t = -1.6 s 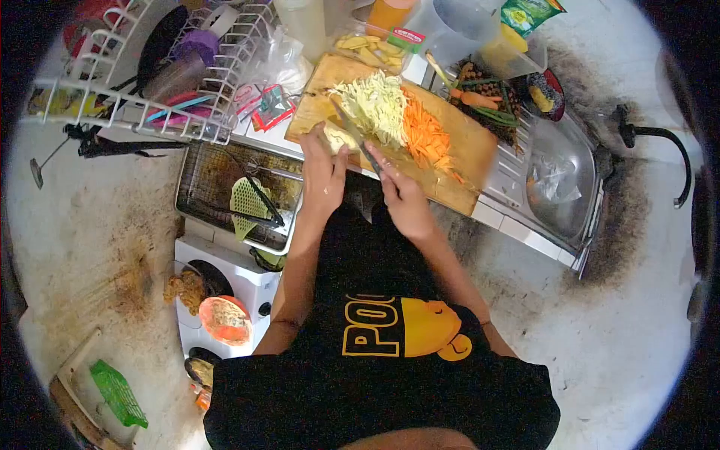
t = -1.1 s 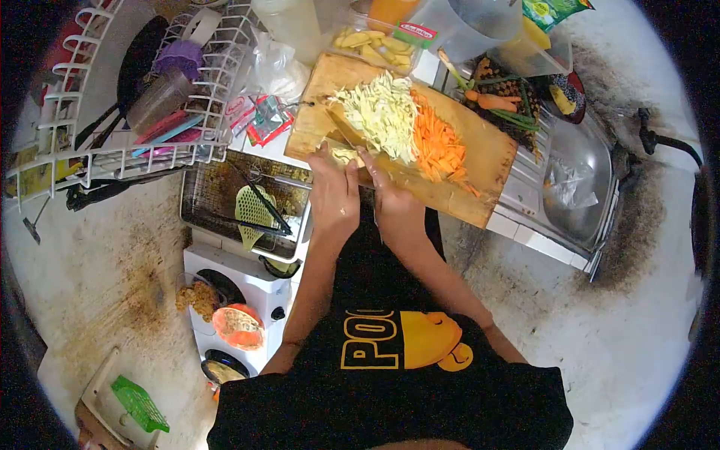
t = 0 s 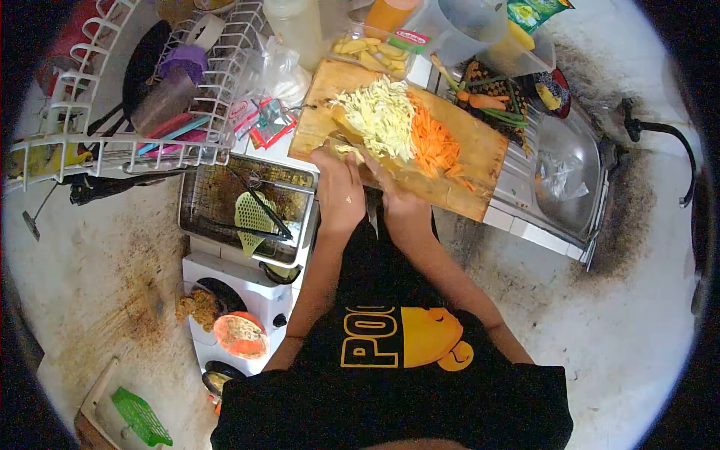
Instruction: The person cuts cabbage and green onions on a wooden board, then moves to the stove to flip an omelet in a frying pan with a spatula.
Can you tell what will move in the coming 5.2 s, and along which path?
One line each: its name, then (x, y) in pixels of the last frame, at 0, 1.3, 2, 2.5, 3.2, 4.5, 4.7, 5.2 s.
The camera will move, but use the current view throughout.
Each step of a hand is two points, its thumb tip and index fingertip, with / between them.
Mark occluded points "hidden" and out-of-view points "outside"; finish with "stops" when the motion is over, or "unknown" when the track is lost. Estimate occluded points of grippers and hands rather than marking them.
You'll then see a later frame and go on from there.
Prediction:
kitchen knife: (356, 143) (359, 157) (361, 149) (388, 159) (380, 147) (354, 148) (350, 148) (360, 148)
pale cabbage wedge: (347, 152) (348, 159) (346, 156) (339, 146) (325, 146) (334, 157) stops
left hand: (348, 154)/(328, 147) (363, 163)/(339, 155) (361, 161)/(336, 150) (341, 150)/(327, 134) (328, 150)/(309, 137) (343, 158)/(320, 145) (349, 154)/(330, 153) (339, 157)/(320, 148)
right hand: (390, 188)/(371, 156) (389, 191)/(379, 168) (380, 182)/(373, 157) (428, 187)/(412, 171) (407, 162)/(393, 146) (382, 187)/(370, 160) (372, 186)/(360, 160) (382, 180)/(369, 150)

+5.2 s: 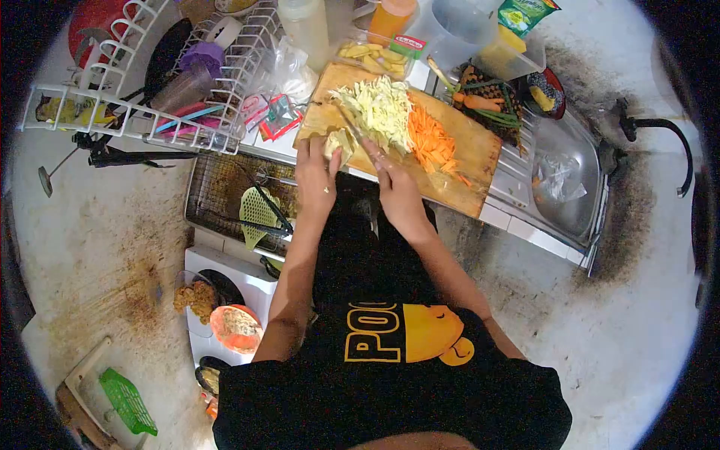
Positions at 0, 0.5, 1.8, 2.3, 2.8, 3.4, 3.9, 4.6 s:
kitchen knife: (359, 138) (341, 137) (354, 142) (364, 143) (357, 135) (354, 141) (358, 132) (354, 138)
right hand: (379, 169)/(367, 141) (361, 175)/(349, 147) (379, 178)/(366, 150) (394, 173)/(375, 147) (384, 165)/(369, 144) (376, 176)/(365, 144) (375, 166)/(367, 136) (365, 168)/(358, 140)

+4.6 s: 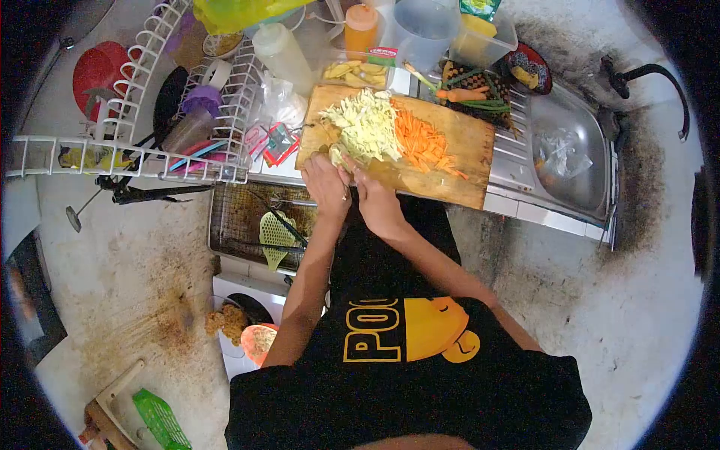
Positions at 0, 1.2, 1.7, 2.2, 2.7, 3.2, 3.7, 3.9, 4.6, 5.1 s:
kitchen knife: (343, 152) (341, 147) (334, 149) (342, 145) (336, 135) (333, 148) (327, 147) (326, 144) (322, 145) (337, 141)
left hand: (342, 163)/(326, 157) (341, 164)/(324, 156) (338, 156)/(323, 154) (328, 159)/(315, 150) (331, 161)/(314, 150) (334, 160)/(320, 150) (332, 159)/(320, 149) (333, 160)/(319, 150) (332, 160)/(318, 151) (323, 160)/(315, 152)
right hand: (359, 178)/(347, 153) (361, 172)/(349, 149) (346, 173)/(341, 150) (369, 176)/(349, 150) (359, 158)/(345, 135) (356, 175)/(338, 153) (346, 170)/(330, 146) (347, 166)/(334, 144) (342, 168)/(330, 145) (353, 155)/(341, 135)

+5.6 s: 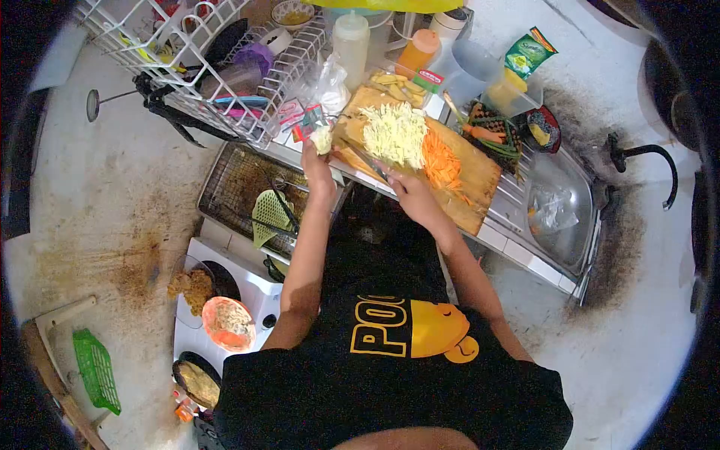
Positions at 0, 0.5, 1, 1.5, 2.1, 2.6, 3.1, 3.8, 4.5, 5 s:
kitchen knife: (368, 161) (381, 139) (374, 149) (363, 152) (361, 150) (358, 142) (366, 133) (366, 147) stops
pale cabbage wedge: (322, 139) (350, 148) (356, 152) (356, 150) (354, 151) (353, 152) (354, 154) (342, 145) (351, 140) (350, 143)
left hand: (307, 138)/(322, 130) (356, 154)/(351, 140) (359, 161)/(351, 143) (356, 158)/(349, 146) (353, 158)/(348, 148) (353, 158)/(348, 148) (356, 160)/(348, 145) (338, 144)/(334, 133) (353, 141)/(344, 128) (347, 146)/(341, 137)
right hand: (389, 180)/(379, 162) (398, 167)/(392, 146) (392, 182)/(387, 158) (381, 180)/(372, 158) (376, 176)/(367, 158) (371, 169)/(364, 147) (382, 155)/(375, 138) (383, 183)/(377, 161) stops

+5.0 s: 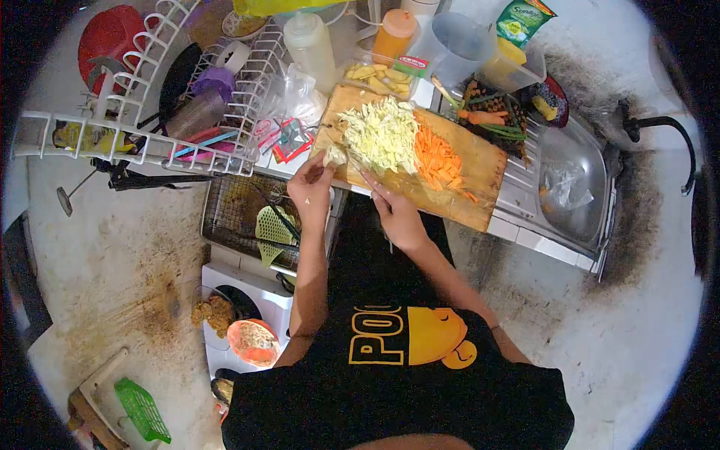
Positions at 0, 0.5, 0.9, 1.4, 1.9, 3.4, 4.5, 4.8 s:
kitchen knife: (356, 164) (343, 163) (342, 156) (348, 155) (354, 158) (359, 153) (369, 157) (360, 168)
pale cabbage wedge: (334, 156) (337, 164) (336, 162) (337, 161) (343, 163) (351, 161) (344, 167) (340, 163)
left hand: (331, 163)/(323, 152) (334, 164)/(326, 158) (333, 163)/(327, 157) (334, 166)/(328, 160) (337, 163)/(330, 159) (339, 175)/(332, 166) (338, 158)/(325, 151) (342, 171)/(328, 165)
right hand: (373, 195)/(364, 173) (374, 196)/(358, 173) (370, 189)/(352, 166) (366, 181)/(354, 160) (370, 187)/(354, 162) (382, 184)/(371, 158) (392, 190)/(385, 170) (385, 197)/(372, 176)

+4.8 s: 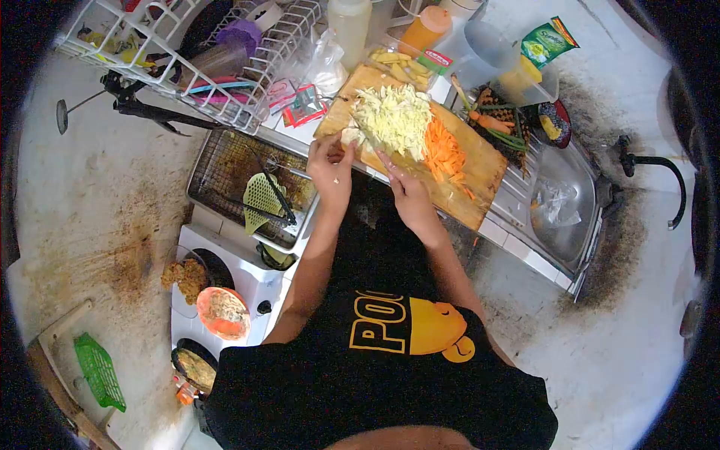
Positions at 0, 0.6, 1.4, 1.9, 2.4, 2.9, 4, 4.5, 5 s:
kitchen knife: (371, 143) (361, 130) (356, 123) (354, 127) (351, 128) (351, 128) (380, 110) (364, 136) (461, 138)
pale cabbage wedge: (351, 136) (352, 136) (352, 136) (351, 136) (349, 136) (349, 136) (343, 128) (308, 130) (322, 132)
left hand: (353, 143)/(340, 135) (347, 138)/(340, 133) (346, 134)/(339, 132) (346, 138)/(339, 135) (347, 136)/(340, 134) (345, 135)/(340, 134) (348, 141)/(337, 125) (309, 135)/(305, 133) (321, 138)/(318, 133)
right hand: (390, 176)/(381, 153) (378, 162)/(368, 139) (369, 154)/(360, 130) (368, 153)/(360, 125) (362, 154)/(354, 123) (361, 157)/(352, 128) (388, 149)/(389, 136) (373, 161)/(369, 138) (462, 170)/(466, 146)

